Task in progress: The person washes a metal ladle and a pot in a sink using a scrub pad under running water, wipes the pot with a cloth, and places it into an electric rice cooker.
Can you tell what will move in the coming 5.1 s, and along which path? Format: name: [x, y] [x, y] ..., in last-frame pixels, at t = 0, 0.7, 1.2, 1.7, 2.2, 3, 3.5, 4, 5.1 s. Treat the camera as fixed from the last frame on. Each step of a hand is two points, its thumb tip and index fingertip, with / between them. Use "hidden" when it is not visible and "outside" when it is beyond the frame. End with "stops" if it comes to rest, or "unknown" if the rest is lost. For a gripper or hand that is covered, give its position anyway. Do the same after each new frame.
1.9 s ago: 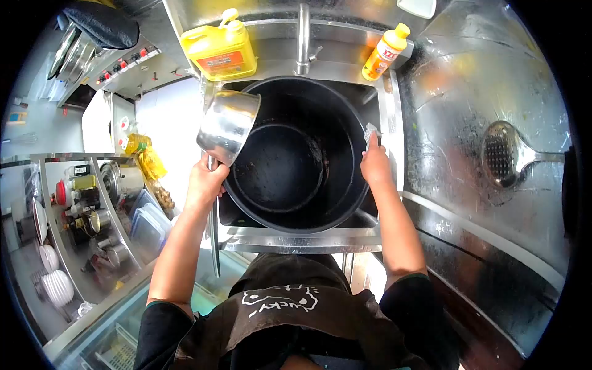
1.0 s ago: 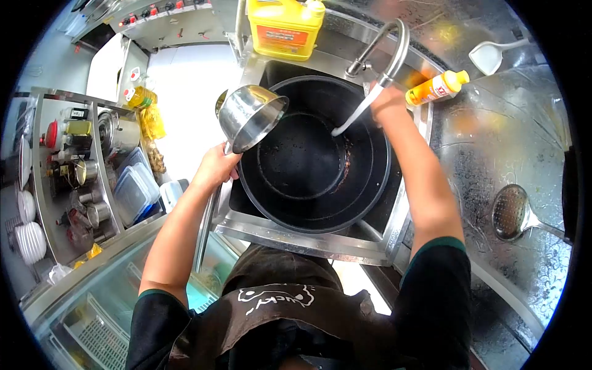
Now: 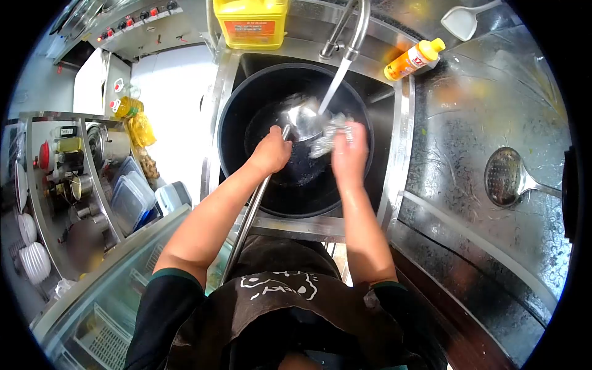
long-handled steel ladle: [302, 119] [299, 132] [284, 127] [293, 125] [308, 122] [296, 104] [279, 122] [298, 126] [296, 122]
silver mesh scrub cloth: [330, 136] [315, 110] [306, 124] [304, 122] hidden hidden [307, 127] hidden [296, 169]
left hand: [288, 142]/[279, 138] [288, 163]/[286, 150] [297, 156]/[293, 143] [300, 166]/[300, 142] [310, 170]/[317, 145] [276, 134]/[283, 156] [256, 153]/[258, 169] [271, 161]/[276, 181] [280, 163]/[273, 180]
right hand: [337, 131]/[340, 123] [313, 108]/[311, 110] [310, 136]/[305, 117] [293, 143]/[289, 122] [323, 112]/[310, 113] [284, 134]/[289, 138] [310, 115]/[305, 114] [282, 128]/[281, 127] [290, 151]/[287, 156]

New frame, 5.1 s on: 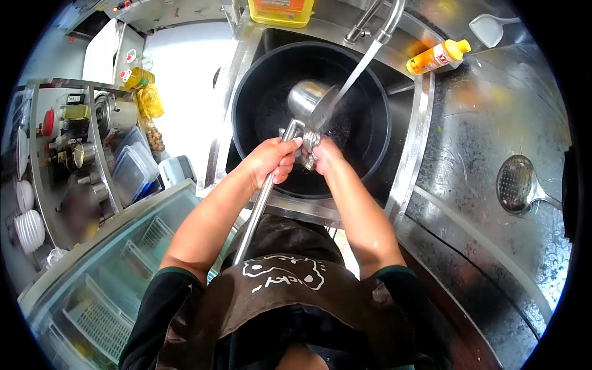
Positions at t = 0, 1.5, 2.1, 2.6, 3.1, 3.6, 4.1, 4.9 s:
long-handled steel ladle: [313, 104] [296, 94] [326, 132] [326, 132] [326, 132] [343, 140] [320, 137] [340, 138]
silver mesh scrub cloth: [310, 149] [329, 152] [314, 163] [313, 162] [304, 159] [304, 159] [304, 159] [344, 153]
left hand: [297, 138]/[288, 155] [264, 124]/[269, 113] [252, 129]/[261, 118] [256, 127]/[262, 121] [255, 127]/[263, 117] [287, 121]/[292, 108] [264, 127]/[264, 122] [272, 166]/[276, 153]
right hand: [306, 129]/[302, 135] [324, 152]/[328, 145] [336, 153]/[339, 153] [334, 160]/[334, 153] [369, 137]/[370, 137] [360, 107]/[363, 102] [320, 158]/[329, 162] [346, 151]/[346, 149]

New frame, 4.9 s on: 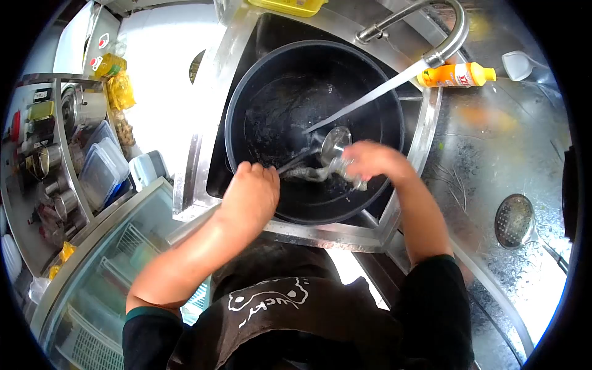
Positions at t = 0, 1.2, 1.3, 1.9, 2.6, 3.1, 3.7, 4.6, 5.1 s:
long-handled steel ladle: [335, 146] [347, 127] [347, 127] [347, 127] [347, 127] [347, 127] [347, 127] [309, 114] [313, 106]
silver mesh scrub cloth: [343, 170] [259, 118] [277, 89] [284, 89] [277, 81] [310, 85] [343, 92] [350, 115] [331, 161]
large black pot: [314, 132] [311, 128] [311, 128] [313, 121] [323, 120] [328, 120] [324, 123] [329, 122] [329, 122]
left hand: [265, 190]/[269, 173] [245, 87]/[252, 59] [243, 88]/[251, 61] [243, 84]/[256, 54] [249, 87]/[258, 56] [253, 84]/[264, 54] [256, 81]/[264, 54] [282, 152]/[283, 130] [292, 139]/[285, 130]
right hand: [347, 170]/[346, 166] [251, 105]/[253, 102] [284, 89]/[289, 87] [304, 86]/[305, 87] [297, 75]/[295, 73] [259, 118]/[260, 114] [343, 108]/[341, 100] [348, 113]/[348, 109] [333, 152]/[333, 150]

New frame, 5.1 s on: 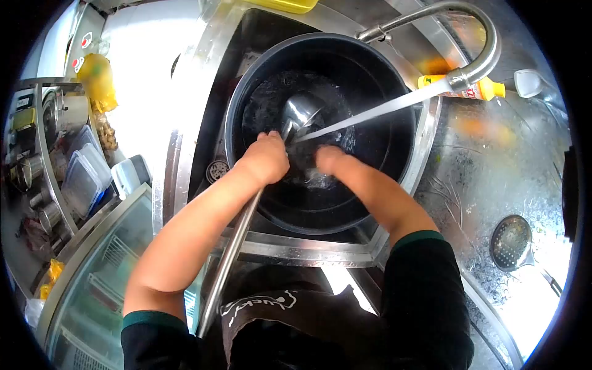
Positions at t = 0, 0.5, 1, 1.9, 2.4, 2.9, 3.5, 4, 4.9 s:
long-handled steel ladle: [302, 113] [325, 104] [325, 118] [323, 142] [327, 117] [310, 125] [341, 135] [315, 125] [300, 128]
silver mesh scrub cloth: [321, 171] [376, 122] [343, 136] [336, 112] [357, 137] [314, 142] [379, 150] [357, 120] [371, 124]
left hand: [280, 155]/[272, 143] [300, 151]/[296, 156] [287, 187]/[287, 145] [308, 225]/[302, 191] [327, 198]/[322, 147] [316, 193]/[311, 158] [326, 212]/[321, 167] [333, 192]/[328, 176] [324, 199]/[315, 186]
right hand: [323, 161]/[323, 158] [381, 121]/[379, 110] [337, 141]/[344, 126] [340, 111]/[334, 103] [365, 117]/[355, 110] [315, 146]/[317, 126] [368, 101]/[341, 105] [371, 107]/[365, 100] [386, 106]/[375, 92]

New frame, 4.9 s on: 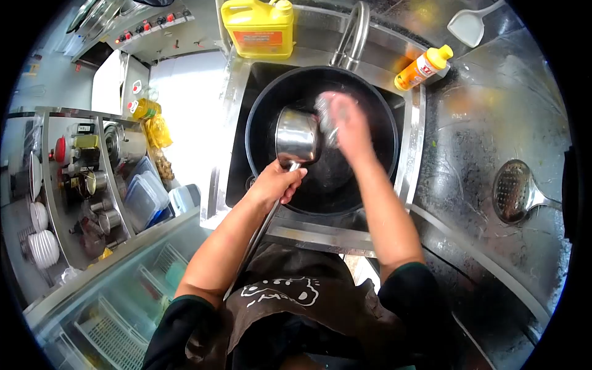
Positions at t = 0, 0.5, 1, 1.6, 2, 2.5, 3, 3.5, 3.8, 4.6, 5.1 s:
long-handled steel ladle: [298, 136] [310, 169] [338, 180] [310, 192] [312, 194] [315, 189] [306, 193] [303, 194] [304, 198] [312, 176] [305, 174]
silver mesh scrub cloth: [327, 117] [314, 153] [365, 155] [337, 161] [339, 161] [340, 160] [327, 164] [321, 165] [324, 169] [343, 148] [334, 145]
left hand: [306, 173]/[302, 167] [323, 206]/[321, 198] [326, 221]/[322, 196] [302, 203]/[293, 194] [301, 213]/[297, 200] [299, 196]/[297, 192] [296, 193]/[294, 191] [292, 191]/[291, 191] [291, 194]/[291, 195] [298, 193]/[300, 179] [292, 180]/[293, 179]
right hand: [331, 101]/[325, 96] [314, 147]/[317, 131] [348, 130]/[339, 138] [321, 130]/[317, 140] [325, 132]/[319, 141] [326, 133]/[319, 142] [313, 136]/[312, 149] [304, 137]/[304, 151] [305, 141]/[302, 153] [332, 121]/[326, 128] [323, 119]/[317, 128]

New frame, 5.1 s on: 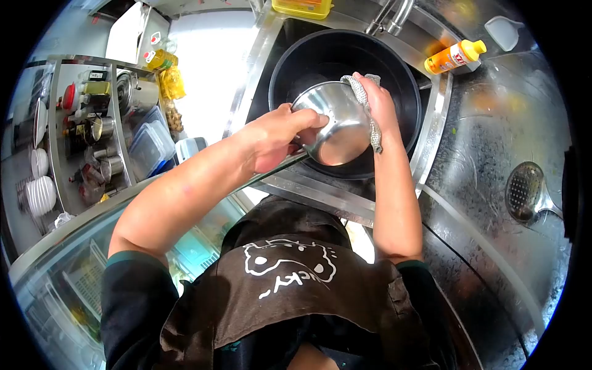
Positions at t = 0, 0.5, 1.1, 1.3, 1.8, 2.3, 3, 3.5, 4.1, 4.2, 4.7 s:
long-handled steel ladle: [332, 124] [326, 130] [320, 144] [316, 148] [294, 81] [241, 39] [278, 47] [285, 56] [287, 60] [287, 61] [285, 64]
silver mesh scrub cloth: [364, 104] [354, 109] [344, 121] [337, 125] [366, 102] [343, 122] [369, 103] [360, 152] [304, 101] [353, 73] [391, 121]
large black pot: [345, 102] [345, 102] [345, 102] [345, 102] [345, 102] [345, 102] [341, 103] [343, 116] [347, 117] [346, 116] [352, 122]
left hand: [323, 122]/[321, 125] [316, 122]/[316, 130] [314, 134]/[310, 139] [314, 128]/[303, 138] [258, 127]/[254, 108] [251, 84]/[254, 84] [277, 85]/[272, 93] [276, 96]/[267, 99] [284, 96]/[277, 100] stops
right hand: [356, 76]/[348, 84] [344, 80]/[337, 88] [332, 90]/[326, 102] [326, 93]/[322, 105] [372, 79]/[361, 88] [336, 131]/[349, 119] [374, 105]/[374, 99] [369, 143]/[370, 141] [307, 99]/[305, 101] [347, 72]/[343, 73] [399, 127]/[405, 126]

